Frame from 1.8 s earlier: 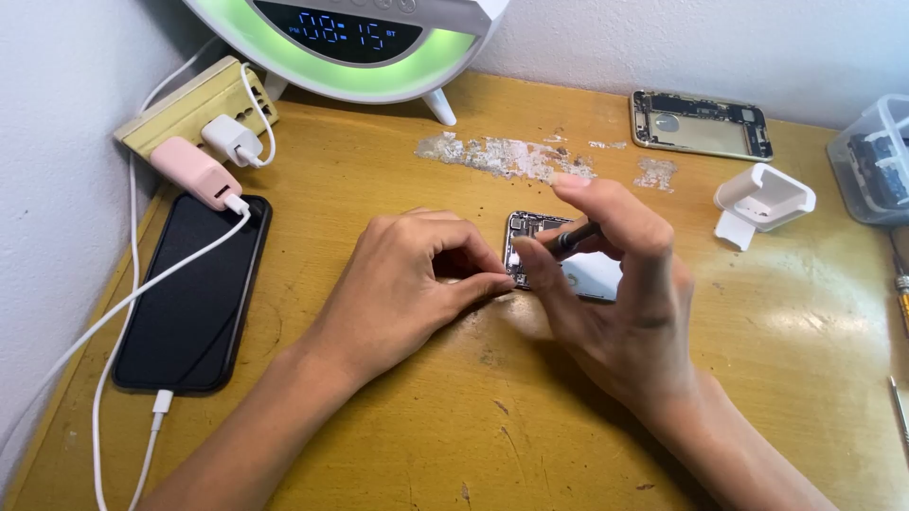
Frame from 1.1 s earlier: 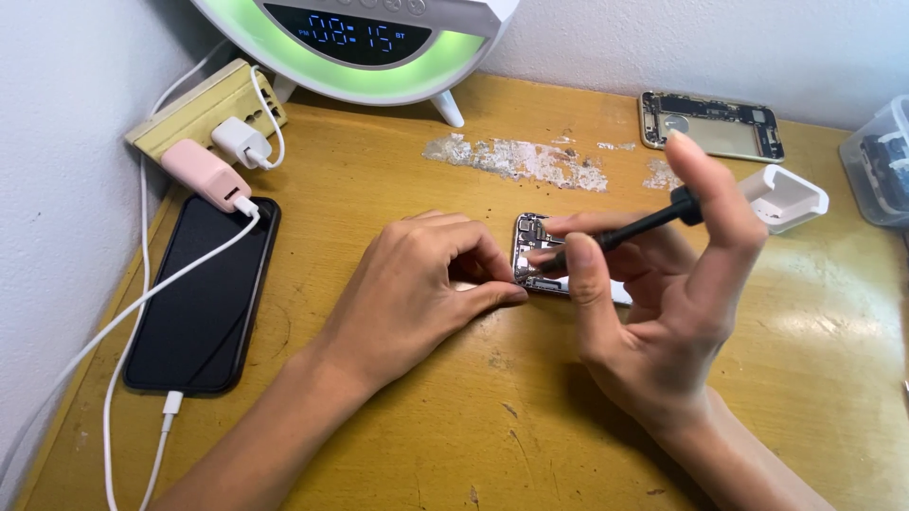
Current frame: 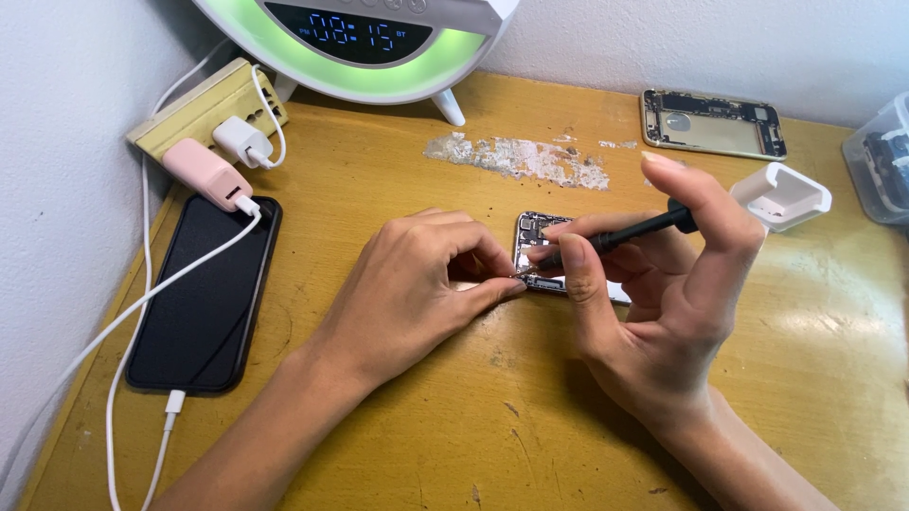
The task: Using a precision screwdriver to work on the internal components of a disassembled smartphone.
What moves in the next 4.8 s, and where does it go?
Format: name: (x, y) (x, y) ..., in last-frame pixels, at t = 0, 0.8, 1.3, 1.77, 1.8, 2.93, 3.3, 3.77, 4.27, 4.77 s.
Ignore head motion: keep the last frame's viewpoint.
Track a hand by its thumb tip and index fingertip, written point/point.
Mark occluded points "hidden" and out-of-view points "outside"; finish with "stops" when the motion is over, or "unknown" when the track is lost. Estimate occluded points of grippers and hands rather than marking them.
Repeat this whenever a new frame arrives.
black precision screwdriver: (614, 238) (614, 238) (609, 238) (601, 235) (602, 235) (571, 239) (568, 234) (563, 233) (628, 212) (598, 213)
left hand: (524, 292)/(507, 285) (519, 288)/(509, 282) (521, 290)/(507, 284) (521, 290)/(510, 267) (520, 289)/(509, 266) (519, 285)/(515, 256) (517, 286)/(519, 270) (525, 287)/(520, 266) (447, 322)/(473, 278) (640, 485)/(635, 457)
right hand: (566, 239)/(656, 177) (564, 237)/(653, 176) (560, 240)/(649, 179) (556, 236)/(629, 174) (555, 236)/(626, 174) (540, 246)/(588, 185) (539, 242)/(581, 175) (537, 239)/(565, 173) (587, 216)/(684, 137) (552, 229)/(626, 170)

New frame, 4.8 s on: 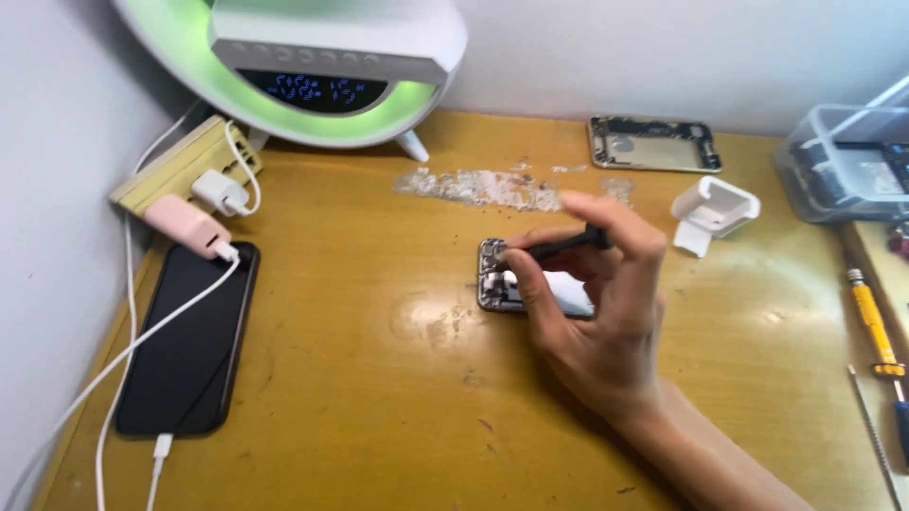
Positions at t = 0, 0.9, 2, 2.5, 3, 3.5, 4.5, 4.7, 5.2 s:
black precision screwdriver: (554, 247) (552, 248) (574, 240) (575, 241) (590, 245) (571, 258) (523, 233) (520, 224) (525, 232)
left hand: (627, 501)/(621, 474) (449, 247)/(456, 230) (483, 260)/(474, 253) (490, 265)/(480, 260) (532, 323)/(509, 254) (538, 326)/(510, 262) (538, 330)/(512, 260) (534, 322)/(518, 245) (540, 327)/(504, 268)
right hand: (517, 262)/(574, 210) (531, 258)/(580, 260) (553, 241)/(608, 233) (550, 244)/(599, 225) (562, 245)/(618, 202) (546, 260)/(586, 226) (502, 227)/(500, 179) (503, 231)/(491, 179) (495, 239)/(501, 185)

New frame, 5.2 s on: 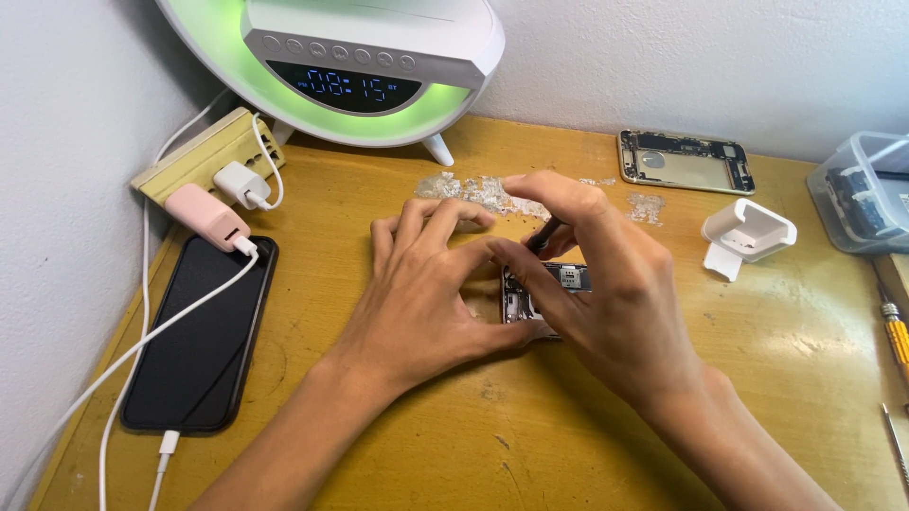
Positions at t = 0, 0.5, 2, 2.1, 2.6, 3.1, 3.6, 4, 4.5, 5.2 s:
black precision screwdriver: (540, 238) (543, 240) (556, 239) (556, 238) (556, 238) (578, 241) (582, 244) (586, 240) (586, 242) (583, 247)
left hand: (550, 337)/(513, 274) (551, 339)/(515, 272) (526, 295)/(504, 228) (524, 288)/(503, 230) (503, 269)/(499, 239) (491, 261)/(490, 246) (497, 264)/(496, 254) (503, 269)/(501, 260) (502, 267)/(503, 256) (505, 281)/(509, 266)
right hand: (507, 245)/(517, 189) (509, 253)/(532, 186) (532, 248)/(571, 229) (533, 246)/(574, 227) (531, 248)/(573, 226) (545, 243)/(600, 209) (542, 246)/(609, 201) (546, 246)/(611, 200) (550, 247)/(613, 201) (556, 244)/(600, 203)

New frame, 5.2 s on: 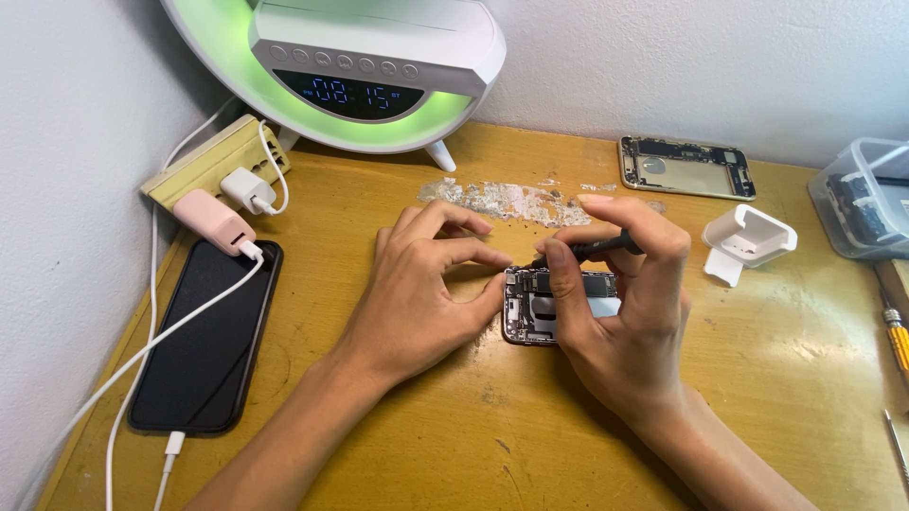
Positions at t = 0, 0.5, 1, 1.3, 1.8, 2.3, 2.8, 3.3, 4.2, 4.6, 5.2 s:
black precision screwdriver: (584, 251) (582, 251) (576, 245) (549, 223) (542, 222) (588, 223) (577, 242) (569, 243) (544, 239) (591, 228) (573, 227)
left hand: (507, 284)/(511, 270) (508, 286)/(512, 273) (519, 300)/(510, 277) (523, 305)/(504, 278) (525, 307)/(504, 276) (521, 306)/(505, 276) (521, 305)/(505, 278) (520, 304)/(504, 279) (523, 302)/(498, 276) (521, 305)/(504, 270) (517, 299)/(478, 209)
right hand: (557, 249)/(600, 208) (553, 248)/(594, 210) (547, 241)/(584, 201) (531, 230)/(530, 167) (524, 233)/(514, 168) (546, 227)/(589, 159) (538, 247)/(584, 186) (532, 245)/(572, 187) (516, 258)/(530, 171) (556, 228)/(614, 158) (557, 227)/(597, 244)

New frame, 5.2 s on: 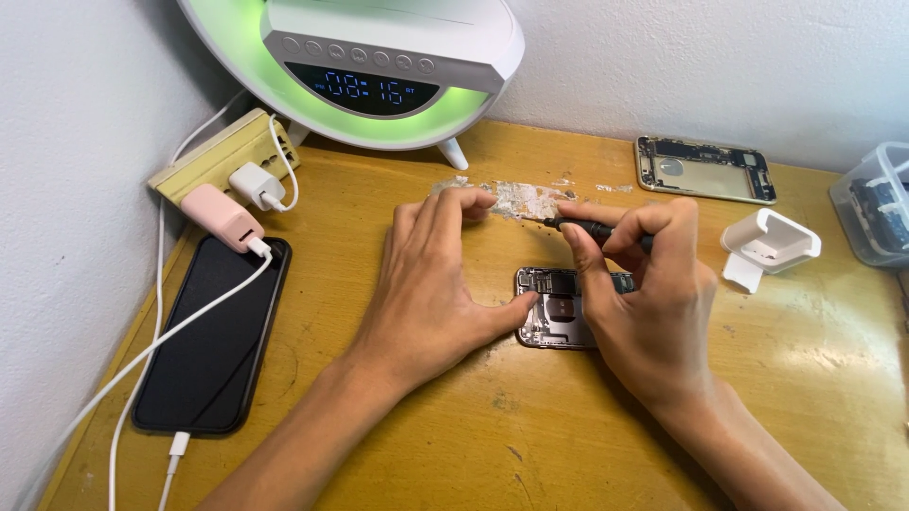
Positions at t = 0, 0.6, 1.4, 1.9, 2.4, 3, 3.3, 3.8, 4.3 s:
black precision screwdriver: (592, 230) (596, 232) (623, 233) (622, 235) (630, 234) (634, 244) (633, 243) (630, 244) (590, 227)
left hand: (532, 303)/(493, 209) (532, 304)/(501, 215) (520, 269)/(517, 254) (516, 270)/(516, 255) (519, 276)/(521, 253) (532, 301)/(524, 268) stops
right hand: (576, 229)/(619, 248) (580, 230)/(621, 245) (595, 221)/(650, 196) (591, 223)/(646, 197) (603, 223)/(662, 189) (603, 232)/(654, 189) (604, 231)/(654, 190) (602, 230)/(650, 189) (568, 235)/(568, 174)

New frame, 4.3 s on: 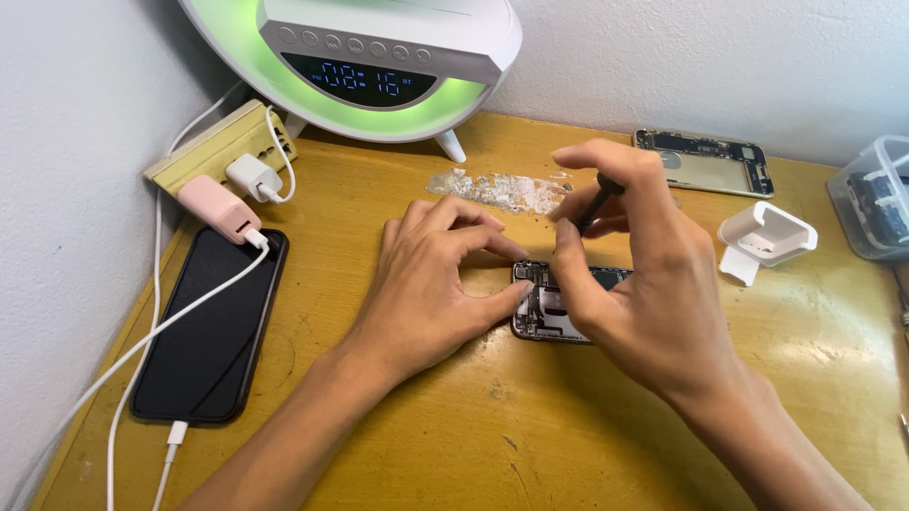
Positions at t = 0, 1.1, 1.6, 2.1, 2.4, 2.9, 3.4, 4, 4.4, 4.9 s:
black precision screwdriver: (587, 217) (590, 221) (617, 212) (610, 214) (620, 221) (618, 240) (618, 241) (621, 243) (626, 238) (698, 227)
left hand: (529, 291)/(522, 266) (530, 290)/(522, 264) (529, 284)/(522, 255) (527, 282)/(520, 254) (522, 276)/(517, 244) (522, 269)/(518, 254) (522, 269)/(520, 258) (527, 276)/(525, 268) (540, 296)/(540, 265) (545, 308)/(536, 256)
right hand: (565, 226)/(565, 164) (566, 227)/(588, 160) (590, 211)/(642, 197) (585, 215)/(634, 202) (589, 217)/(651, 196) (584, 237)/(653, 213) (582, 239)/(651, 214) (583, 243)/(647, 211) (584, 237)/(659, 181) (667, 212)/(747, 166)

